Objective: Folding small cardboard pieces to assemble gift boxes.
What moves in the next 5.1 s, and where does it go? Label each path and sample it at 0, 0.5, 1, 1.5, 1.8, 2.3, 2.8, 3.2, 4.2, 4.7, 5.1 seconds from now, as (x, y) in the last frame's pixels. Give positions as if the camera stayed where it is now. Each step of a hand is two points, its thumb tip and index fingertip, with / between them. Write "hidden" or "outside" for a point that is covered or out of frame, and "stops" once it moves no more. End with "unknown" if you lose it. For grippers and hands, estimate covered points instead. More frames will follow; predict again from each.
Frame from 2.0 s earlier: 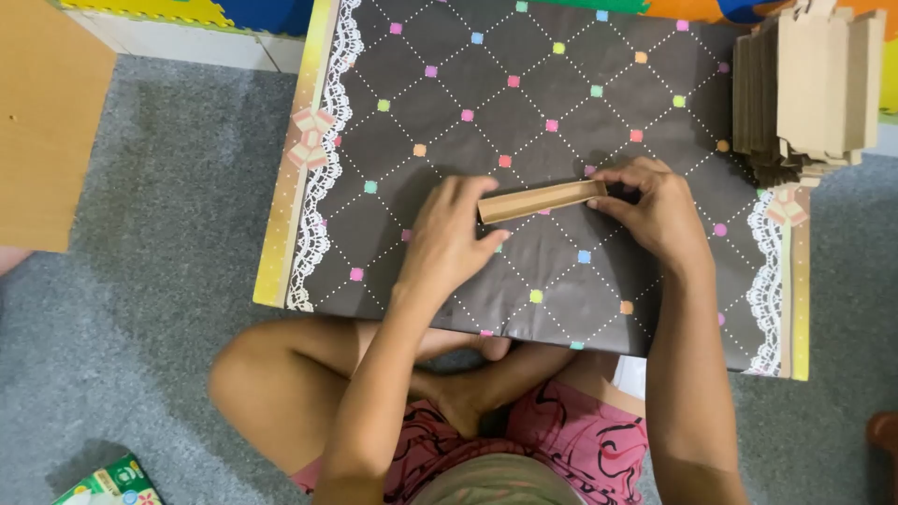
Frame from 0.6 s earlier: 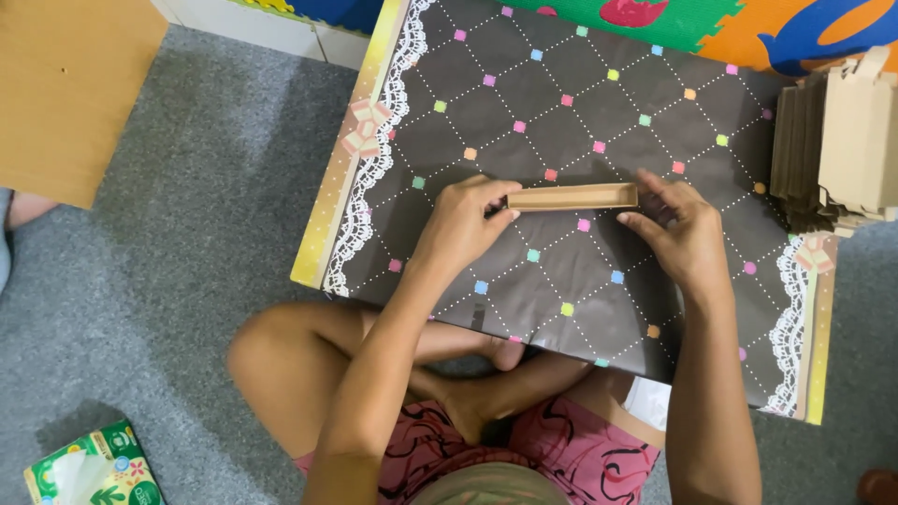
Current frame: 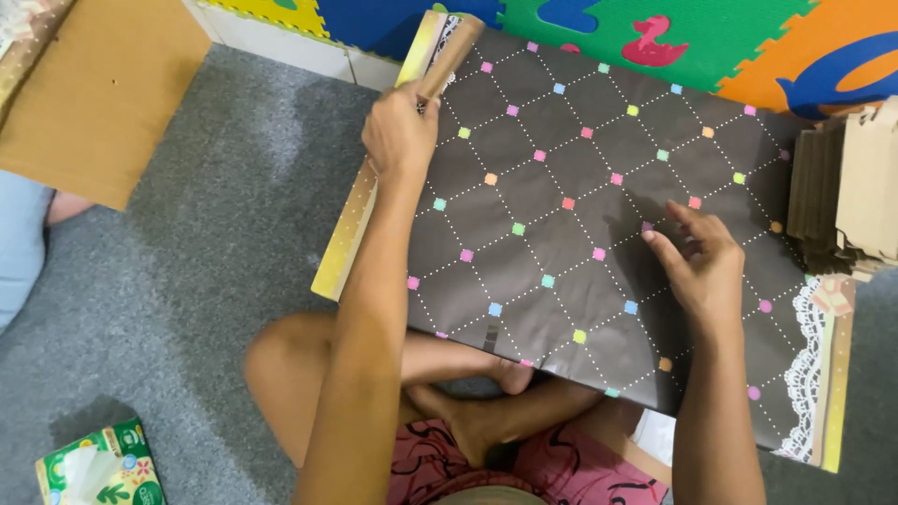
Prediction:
narrow folded cardboard tray: (449, 59) (445, 48) (477, 63) stops
cardboard box blank with end tabs: (873, 180) (873, 180) (873, 180) outside (897, 177) outside outside (614, 273) (599, 287) stops
left hand: (432, 101)/(424, 95) (440, 100)/(416, 92) (449, 93)/(397, 60) (621, 254)/(619, 226) (608, 265)/(608, 245) (603, 267)/(606, 250) (609, 267)/(614, 230) (583, 311)/(586, 271) (561, 298)/(572, 281) (585, 337)/(590, 300) (582, 343)/(583, 301)
right hand: (650, 235)/(666, 208) (648, 231)/(661, 211) (669, 231)/(685, 210) (853, 217)/(881, 211) (848, 212)/(841, 206) (843, 222)/(852, 224) outside (650, 315)/(651, 321) (604, 317)/(612, 307) (597, 321)/(590, 305) (602, 340)/(608, 309)

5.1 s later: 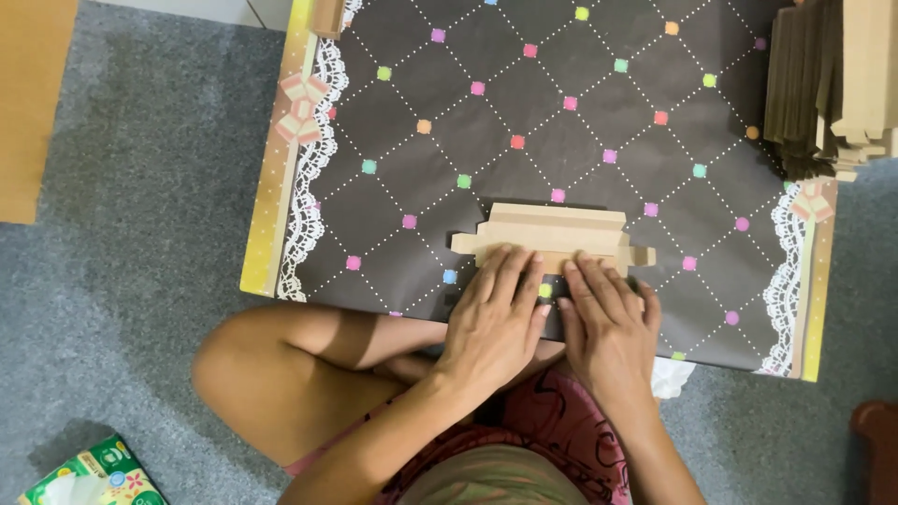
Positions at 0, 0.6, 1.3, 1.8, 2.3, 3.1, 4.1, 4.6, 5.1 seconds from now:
cardboard box blank with end tabs: (554, 238) (558, 238) (560, 201) (560, 175) stops
left hand: (544, 305)/(539, 259) (547, 304)/(557, 258) (553, 270)/(559, 222) (557, 246)/(553, 194) (539, 193)/(541, 188) (539, 196)/(548, 172) (555, 221)/(545, 171) (553, 222)/(547, 171) (554, 224)/(554, 172)
right hand: (565, 297)/(568, 263) (574, 300)/(580, 269) (565, 258)/(564, 221) (568, 235)/(576, 197) (587, 203)/(588, 184) (577, 207)/(559, 174) (576, 219)/(595, 171) (561, 222)/(573, 171) (567, 217)/(568, 173)

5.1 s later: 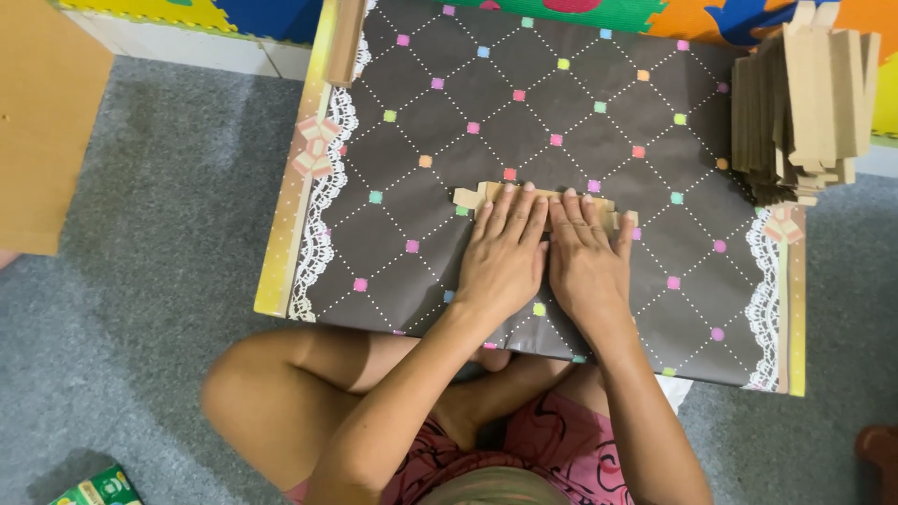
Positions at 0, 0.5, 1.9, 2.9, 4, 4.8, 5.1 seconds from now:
left hand: (543, 247)/(542, 200) (542, 246)/(537, 197) (519, 225)/(524, 215) (514, 210)/(519, 207) (536, 209)/(536, 199) (525, 198)/(532, 210) (528, 202)/(532, 216)
right hand: (555, 240)/(554, 200) (555, 240)/(553, 200) (559, 226)/(563, 219) (560, 227)/(562, 219) (567, 213)/(568, 208) (565, 210)/(568, 210) (594, 216)/(593, 212)

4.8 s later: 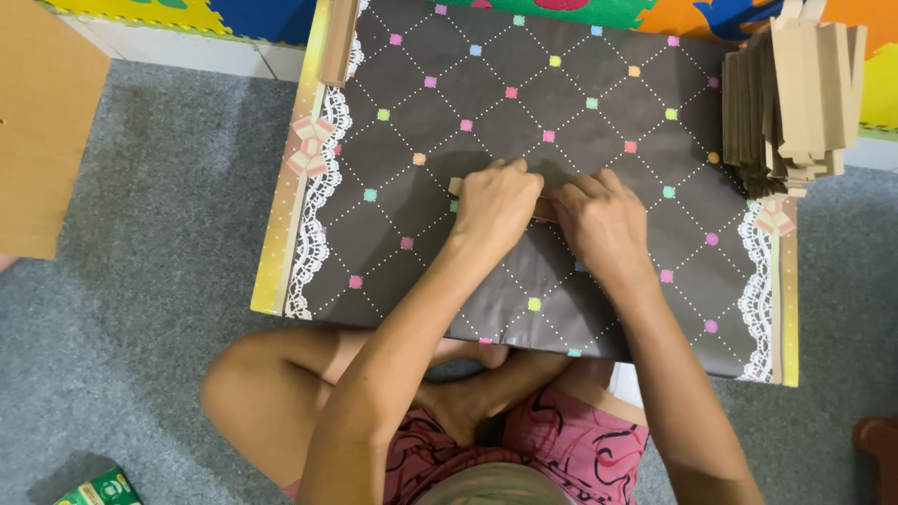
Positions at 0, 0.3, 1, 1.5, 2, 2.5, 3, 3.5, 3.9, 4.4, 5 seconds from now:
cardboard box blank with end tabs: (544, 205) (552, 211) (552, 212) (549, 208) (548, 207) (551, 209) (545, 208) (524, 208) (532, 207) (528, 208) (540, 209)
left hand: (519, 192)/(526, 204) (523, 197)/(527, 210) (528, 195)/(530, 210) (525, 214)/(527, 222) (522, 213)/(525, 221) (526, 211)/(526, 226) (527, 216)/(527, 224) (486, 211)/(482, 217) (517, 220)/(514, 216) (505, 197)/(511, 192) (536, 199)/(540, 201)
right hand: (559, 204)/(562, 204) (587, 209)/(586, 206) (560, 237)/(567, 217) (562, 221)/(565, 215) (559, 222)/(562, 216) (588, 229)/(591, 222) (545, 225)/(550, 216) stops

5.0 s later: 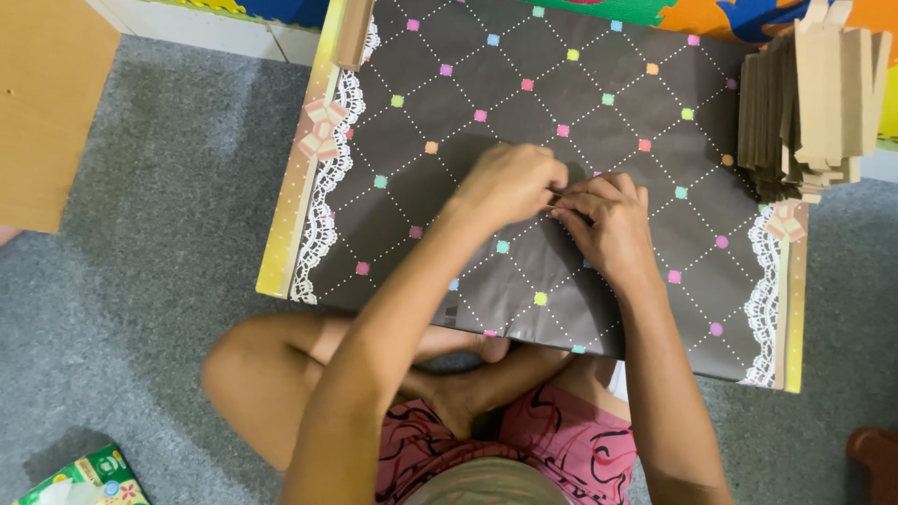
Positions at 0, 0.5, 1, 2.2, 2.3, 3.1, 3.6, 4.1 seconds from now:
right hand: (556, 215)/(559, 210) (556, 215)/(559, 210) (575, 205)/(576, 196) (590, 205)/(592, 198) (588, 206)/(590, 199) (592, 205)/(594, 194) (559, 201)/(559, 197) (559, 219)/(564, 212)

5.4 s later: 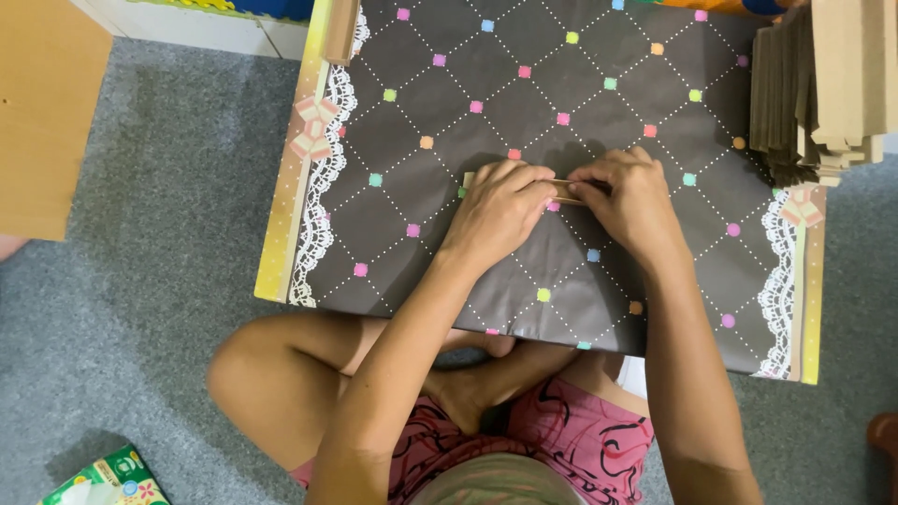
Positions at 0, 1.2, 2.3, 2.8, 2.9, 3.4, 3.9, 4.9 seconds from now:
left hand: (544, 200)/(549, 196) (547, 201)/(554, 196) (462, 210)/(465, 189) (493, 217)/(492, 181) (494, 213)/(492, 188) (496, 209)/(501, 198) (490, 213)/(502, 166) (527, 233)/(526, 224)
right hand: (575, 191)/(575, 183) (612, 198)/(613, 186) (583, 202)/(581, 193) (579, 202)/(575, 195) (579, 202)/(576, 196) (580, 201)/(577, 195) (579, 198)/(576, 193) (589, 194)/(579, 188)

